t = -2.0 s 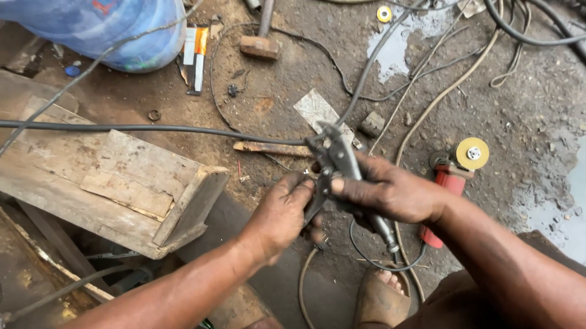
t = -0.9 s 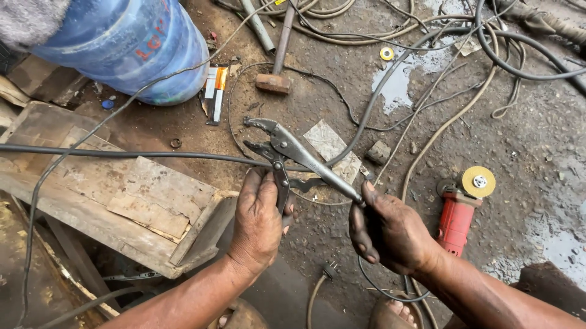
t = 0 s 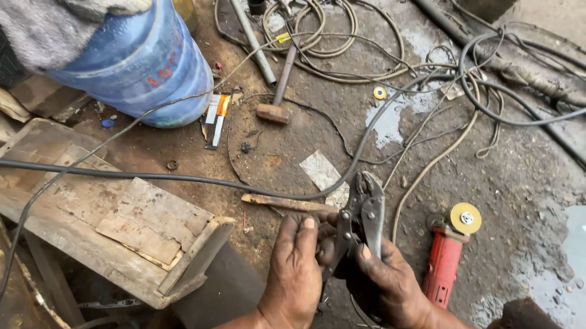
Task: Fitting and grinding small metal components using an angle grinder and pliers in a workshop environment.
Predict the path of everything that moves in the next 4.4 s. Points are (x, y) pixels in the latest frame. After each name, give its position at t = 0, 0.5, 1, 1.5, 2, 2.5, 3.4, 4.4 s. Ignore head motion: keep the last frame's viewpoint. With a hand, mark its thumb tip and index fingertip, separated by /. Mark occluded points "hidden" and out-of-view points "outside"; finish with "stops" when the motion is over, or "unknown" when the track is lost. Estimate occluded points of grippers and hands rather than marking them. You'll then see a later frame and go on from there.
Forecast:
metal locking pliers: (363, 227) (379, 234) (372, 237) (304, 194) (297, 192) (300, 199) (304, 205) (344, 244)
left hand: (307, 221)/(330, 219) (325, 227)/(342, 233) (314, 224)/(328, 220) (272, 204)/(277, 208) (266, 204)/(270, 211) (269, 208)/(268, 218) (273, 211)/(273, 219) (314, 245)/(308, 254)
right hand: (359, 252)/(331, 238) (374, 266)/(356, 249) (367, 257)/(344, 247) (353, 259)/(333, 264) (355, 254)/(335, 265) (336, 268)/(345, 276) (330, 267)/(349, 279) (342, 252)/(334, 244)

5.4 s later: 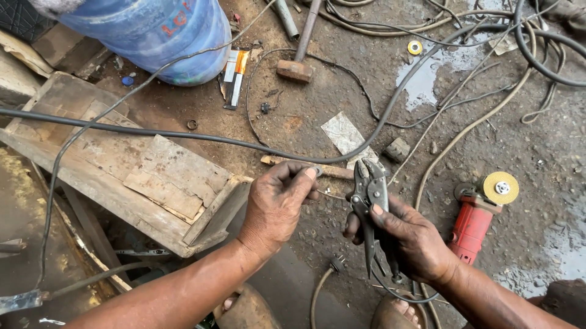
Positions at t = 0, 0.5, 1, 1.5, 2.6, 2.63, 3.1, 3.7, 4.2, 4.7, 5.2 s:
metal locking pliers: (375, 208) (369, 213) (338, 143) (338, 137) (371, 174) (375, 174) (393, 202) (421, 207) (389, 206) (381, 220) (380, 218)
small metal washer: (318, 171) (318, 175) hidden hidden (321, 176) (323, 180) (343, 196) (342, 180) (341, 164) (357, 191) (362, 196)
left hand: (313, 176)/(316, 184) (314, 180)/(317, 189) (291, 169)/(301, 173) (290, 162)/(296, 167) (315, 182)/(316, 190) (317, 184)/(318, 193) (336, 199)/(340, 206) (357, 199)/(358, 197) (333, 171)/(338, 170) (348, 197)/(355, 191) (352, 202)/(351, 204)
right hand: (374, 211)/(357, 210) (359, 228)/(349, 203) (366, 208)/(365, 194) (389, 200)/(380, 199) (367, 228)/(354, 197) (365, 227)/(353, 204) (362, 234)/(359, 196) (383, 236)/(357, 204) (369, 223)/(364, 219) (366, 227)/(361, 200) (368, 228)/(368, 199)

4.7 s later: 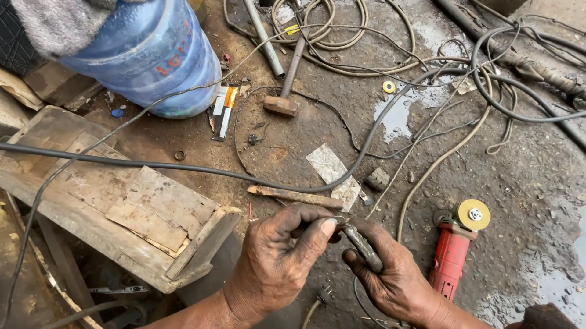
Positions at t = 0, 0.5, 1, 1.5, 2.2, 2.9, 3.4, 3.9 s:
metal locking pliers: (363, 247) (362, 245) (352, 242) (340, 227) (309, 230) stops
small metal washer: (337, 220) (342, 225) (327, 222) (293, 202) (268, 198) (273, 212) hidden hidden
red angle grinder: (451, 253) (451, 253) (451, 253) (451, 253) (451, 253) (463, 246) (538, 175) (432, 192)
left hand: (329, 226)/(336, 220) (332, 231)/(332, 232) (321, 226)/(319, 233) (289, 206)/(291, 209) (264, 202)/(262, 208) (268, 218)/(270, 221) outside/(412, 318) (380, 313)/(392, 286)
right hand: (349, 255)/(343, 228) (350, 255)/(350, 227) (344, 251)/(342, 240) (334, 246)/(334, 234) (466, 150)/(461, 140) (450, 240)/(452, 244) (534, 151)/(510, 138) (426, 159)/(418, 163)

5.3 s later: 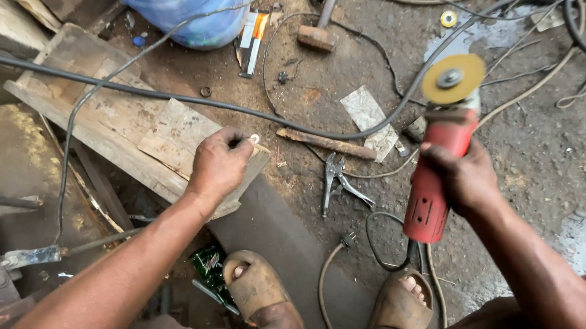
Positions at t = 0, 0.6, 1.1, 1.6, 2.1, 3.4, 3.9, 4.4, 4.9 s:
small metal washer: (255, 139) (259, 143) (270, 144) (272, 143) stops
red angle grinder: (440, 164) (334, 189) (331, 193) (330, 191) stops
left hand: (252, 144)/(253, 140) (257, 149)/(258, 148) (264, 145)/(261, 152) (266, 145)/(264, 151) (267, 144)/(264, 152) (268, 144)/(269, 149) stops
right hand: (423, 147)/(436, 139) (312, 202)/(335, 178) (319, 205)/(339, 180) (319, 205)/(338, 180) (318, 204)/(338, 176) stops

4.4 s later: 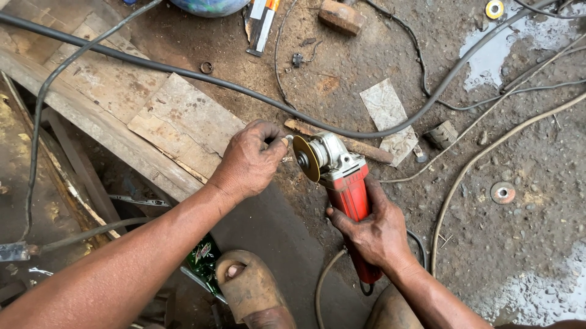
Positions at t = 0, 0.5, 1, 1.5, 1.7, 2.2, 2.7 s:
small metal washer: (289, 138) (289, 138) (290, 138) (290, 138) (290, 137) (291, 137) (307, 115)
red angle grinder: (349, 199) (349, 199) (350, 197) (352, 196) (353, 195) (352, 194) (559, 234)
left hand: (282, 143)/(283, 147) (283, 142)/(283, 146) (283, 142)/(284, 146) (281, 142)/(285, 145) (282, 142)/(285, 145) (281, 142)/(285, 145) (306, 115)/(304, 117)
right hand: (332, 211)/(356, 179) (334, 213)/(358, 180) (335, 211)/(359, 178) (335, 210)/(359, 177) (334, 209)/(359, 175) (335, 209)/(360, 176) (551, 217)/(547, 207)

